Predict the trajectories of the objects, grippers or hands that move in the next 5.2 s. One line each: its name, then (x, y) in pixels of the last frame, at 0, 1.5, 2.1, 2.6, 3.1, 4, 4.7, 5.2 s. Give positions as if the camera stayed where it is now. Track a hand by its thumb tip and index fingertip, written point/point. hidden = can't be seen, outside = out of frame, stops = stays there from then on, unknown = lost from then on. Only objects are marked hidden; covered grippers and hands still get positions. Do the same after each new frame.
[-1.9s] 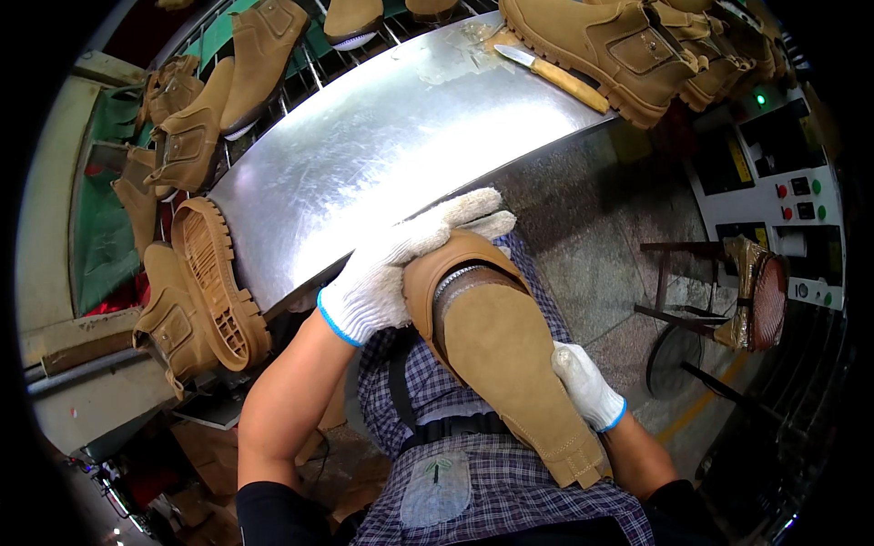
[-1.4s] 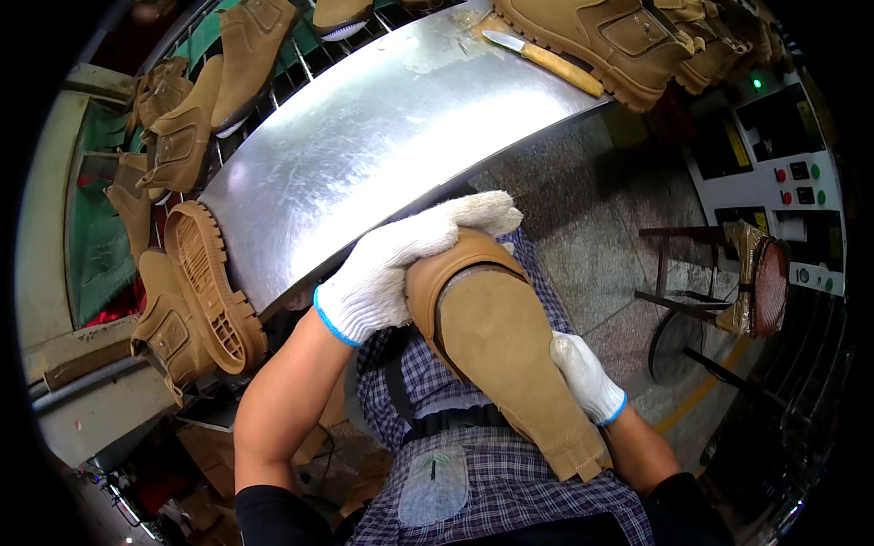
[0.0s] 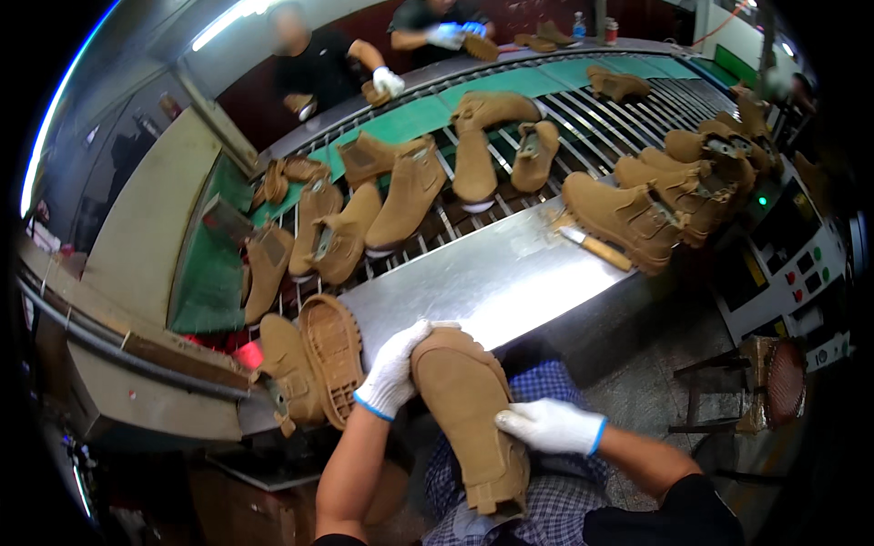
tan suede boot upper: (472, 416) (458, 416) (461, 430) (453, 413) (459, 416) (460, 448) (459, 445) (465, 450)
brown rubber sole: (457, 341) (444, 342) (427, 343) (432, 344) (424, 377) (411, 435) stops
wooden-handled knife: (595, 247) (481, 403) (473, 365) (467, 336) (402, 313) (483, 381) (448, 377) (443, 393)
left hand: (424, 320)/(454, 326) (442, 367)/(419, 323) (439, 364)/(420, 330) (437, 369)/(424, 336) (442, 368)/(424, 327) (425, 344)/(443, 340) (443, 346)/(454, 350) (448, 345)/(457, 347)
right hand: (496, 417)/(505, 417) (490, 412)/(499, 405) (426, 396)/(441, 381) (459, 357)/(467, 358) (399, 348)/(420, 320) (495, 401)/(498, 374) (475, 384)/(479, 357) (484, 410)/(481, 386)

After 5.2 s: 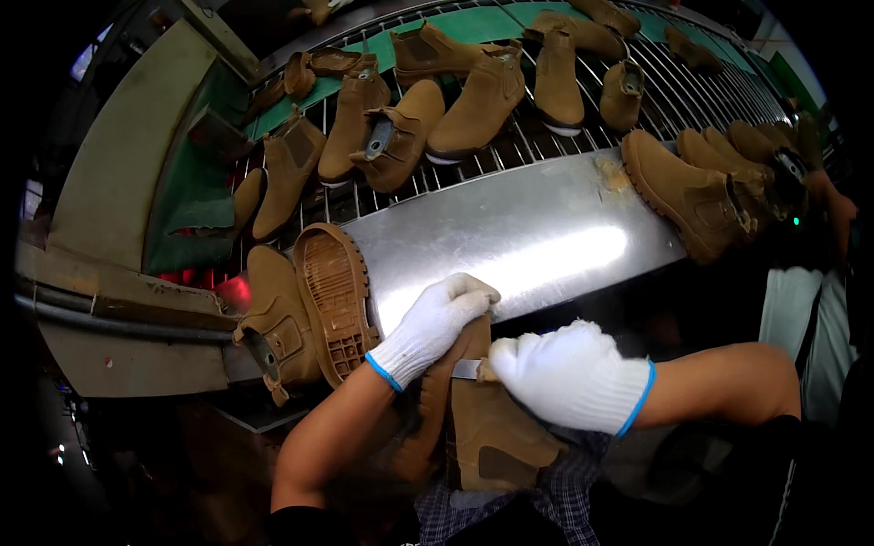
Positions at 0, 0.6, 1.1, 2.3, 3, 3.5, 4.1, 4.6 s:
tan suede boot upper: (489, 426) (482, 407) (490, 417) (409, 362) (493, 298) (548, 269) (626, 304) (559, 421)
brown rubber sole: (429, 409) (427, 371) (433, 398) (498, 219) (600, 220) (624, 231) (670, 307) (613, 385)
wooden-handled knife: (485, 370) (586, 249) (615, 222) stops
left hand: (484, 299)/(491, 301) (430, 394)/(406, 344) (400, 488)/(403, 458) (395, 425)/(319, 356) (510, 369)/(451, 264) (541, 352)/(481, 244) (571, 376)/(570, 253) (543, 491)/(559, 447)
right hand: (522, 388)/(522, 358) (589, 268)/(604, 245) (498, 258)/(469, 282) (568, 194)/(489, 171) (691, 239)/(612, 150) (674, 288)/(598, 178) (658, 343)/(671, 315) (616, 510)/(631, 480)

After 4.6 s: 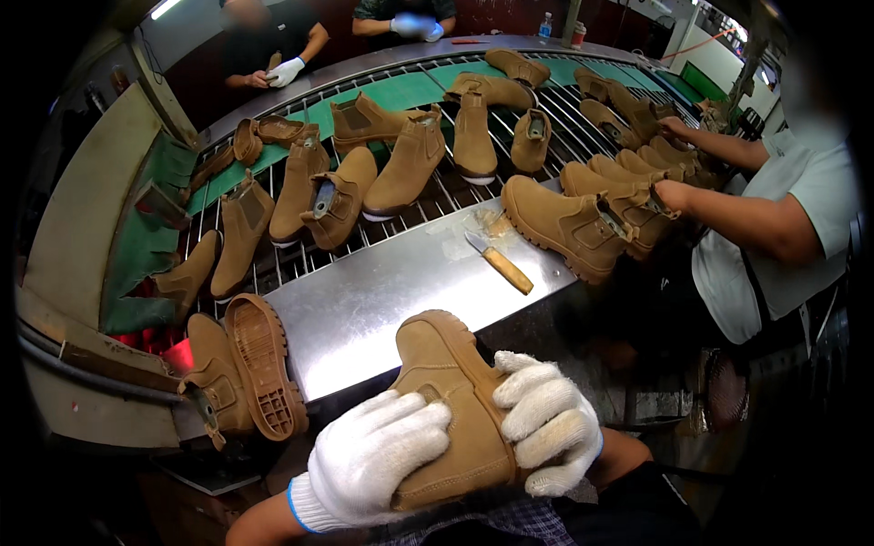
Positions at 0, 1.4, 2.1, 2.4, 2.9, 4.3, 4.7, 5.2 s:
tan suede boot upper: (444, 416) (458, 431) (338, 334) (388, 341) (381, 327) (417, 314) (395, 328) (357, 251)
brown rubber sole: (485, 382) (498, 416) (346, 284) (382, 307) (380, 288) (420, 264) (384, 292) (355, 177)
wooden-handled knife: (500, 263) (500, 263) (508, 241) (512, 231) (386, 337) (429, 300) (476, 276) (524, 253)
left hand: (450, 481)/(446, 436) (468, 520)/(482, 508) (298, 333)/(302, 322) (397, 385)/(368, 389) (397, 354)/(330, 298) (394, 345)/(384, 309) (401, 392)/(346, 375) (352, 260)/(294, 224)
right hand: (524, 492)/(522, 460) (474, 396)/(480, 358) (492, 271)/(493, 248) (512, 228)/(503, 209) (406, 355)/(413, 334) (438, 314)/(450, 302) (465, 265)/(456, 211) (396, 184)/(379, 172)

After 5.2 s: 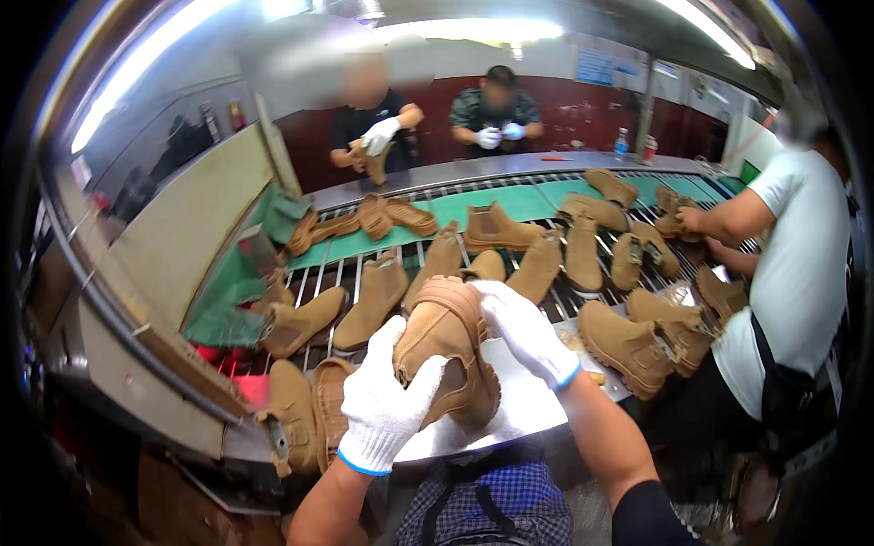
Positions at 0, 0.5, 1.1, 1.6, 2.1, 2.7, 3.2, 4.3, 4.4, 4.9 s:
tan suede boot upper: (444, 358) (472, 341) (559, 457) (560, 486) (507, 441) (515, 209) (528, 233) stops
brown rubber sole: (453, 300) (489, 293) (574, 436) (576, 463) (547, 431) (543, 220) (541, 246) stops
tan suede boot upper: (291, 414) (291, 414) (291, 414) (291, 414) (291, 414) (291, 414) (291, 414) (521, 485) (531, 487) (550, 527)
brown rubber sole: (332, 403) (332, 403) (332, 403) (332, 403) (332, 403) (332, 403) (332, 403) (371, 450) (401, 443) (507, 465)
left hand: (437, 363)/(395, 322) (478, 360)/(433, 317) (543, 516)/(562, 495) (556, 542)/(574, 532) (487, 510)/(488, 485) (308, 482)/(257, 467) (278, 434)/(269, 448) (362, 411)/(372, 372) (390, 424)/(391, 356) (520, 443)/(535, 430)
right hand: (481, 306)/(469, 292) (489, 295)/(489, 273) (600, 489)/(607, 456) (589, 494)/(589, 461) (555, 444)/(533, 421) (546, 197)/(529, 202) (438, 338)/(436, 324) (547, 469)/(520, 468) (556, 468)/(518, 468) (575, 511)/(538, 514)

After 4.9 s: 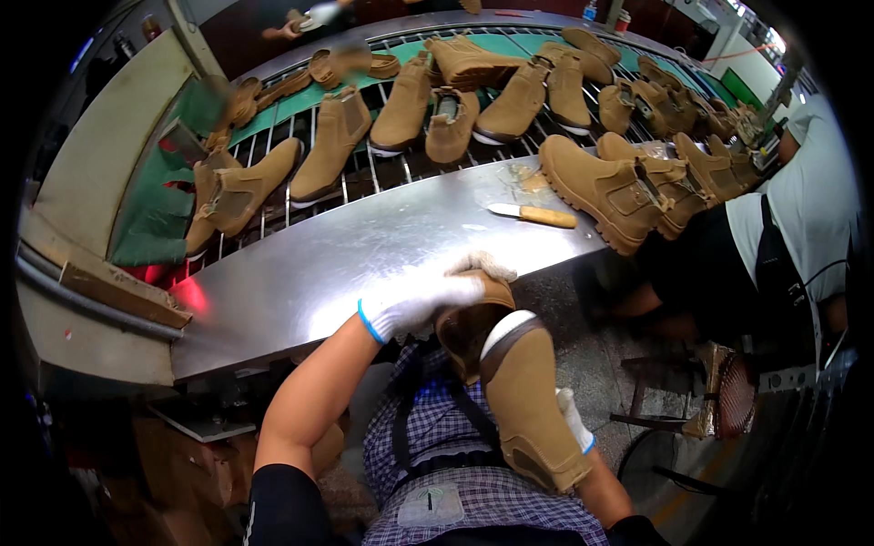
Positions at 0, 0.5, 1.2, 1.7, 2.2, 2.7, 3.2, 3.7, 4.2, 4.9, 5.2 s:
tan suede boot upper: (530, 403) (512, 423) (511, 425) (506, 429) (507, 428) (506, 414) (409, 376) (411, 385) (394, 405) (326, 259) (320, 293)
brown rubber sole: (471, 321) (472, 340) (476, 336) (480, 335) (485, 339) (467, 354) (426, 290) (390, 289) (395, 304) (368, 167) (421, 205)
left hand: (484, 290)/(502, 276) (480, 287)/(505, 301) (500, 287)/(521, 297) (506, 294)/(527, 310) (515, 302)/(533, 313) (487, 306)/(516, 319) (380, 259)/(397, 256) (354, 275)/(378, 272) (341, 371)/(370, 352) (325, 292)/(286, 202) (296, 327)/(249, 242)
right hand: (557, 383)/(514, 386) (541, 412)/(509, 416) (550, 413)/(513, 413) (540, 411)/(511, 413) (543, 407)/(512, 411) (532, 404)/(504, 415) (432, 381)/(439, 385) (412, 308)/(407, 286) (437, 319)/(440, 249) (369, 243)/(372, 113) (489, 170)/(425, 155)

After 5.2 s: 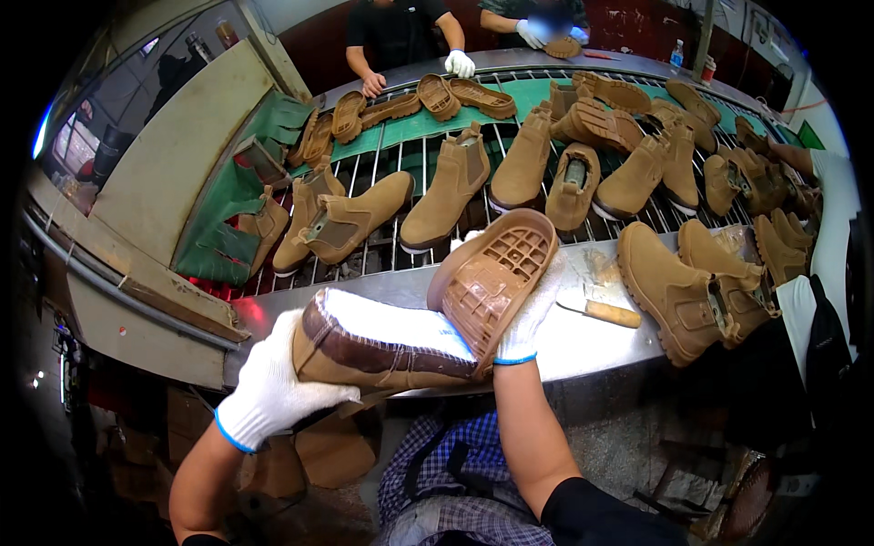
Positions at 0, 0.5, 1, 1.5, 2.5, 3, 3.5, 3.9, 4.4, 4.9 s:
wooden-handled knife: (601, 310) (601, 310) (601, 310) (601, 310) (601, 310) (601, 310) (601, 310) (601, 310) (594, 289) (608, 286)
tan suede boot upper: (382, 352) (410, 344) (439, 349) (555, 336) (499, 478) (481, 470) (490, 464) (494, 475) (354, 347) (401, 358)
brown rubber sole: (492, 287) (475, 307) (492, 328) (599, 332) (548, 453) (528, 446) (537, 432) (537, 475) (387, 310) (392, 318)
left hand: (354, 397)/(318, 308) (416, 400)/(388, 302) (448, 402)/(413, 300) (521, 384)/(507, 294) (461, 528)/(474, 517) outside/(472, 542) outside/(482, 542) outside/(482, 545) (322, 367)/(307, 329) (388, 402)/(369, 412)
right hand: (564, 260)/(503, 232) (486, 412)/(476, 215) (519, 381)/(493, 257) (605, 366)/(595, 331) outside (503, 516)/(544, 466) (523, 465)/(545, 428) (522, 414)/(537, 377) (589, 292)/(600, 273) (611, 284)/(606, 277)

